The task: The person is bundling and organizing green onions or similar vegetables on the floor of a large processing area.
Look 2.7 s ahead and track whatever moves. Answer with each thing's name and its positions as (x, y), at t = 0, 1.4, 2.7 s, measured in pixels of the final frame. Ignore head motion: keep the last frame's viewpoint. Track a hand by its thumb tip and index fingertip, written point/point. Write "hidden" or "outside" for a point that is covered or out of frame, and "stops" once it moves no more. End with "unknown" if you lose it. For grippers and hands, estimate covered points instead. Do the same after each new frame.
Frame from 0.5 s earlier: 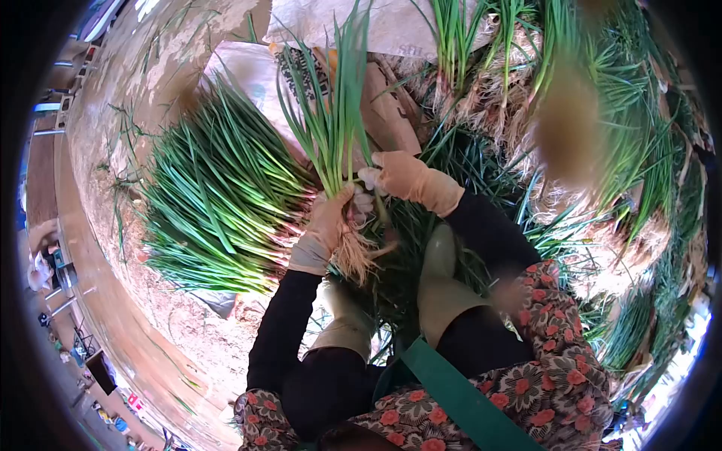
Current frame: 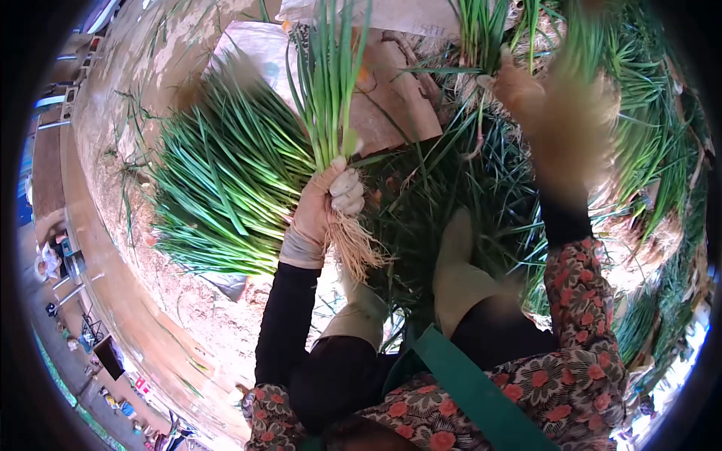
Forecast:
bunch of green onions: (332, 141) (246, 238) hidden
left hand: (338, 158)/(342, 173) (264, 260)/(254, 260) (231, 305)/(233, 293)
right hand: (476, 72)/(498, 61) (311, 208)/(310, 198) (310, 70)/(306, 58)

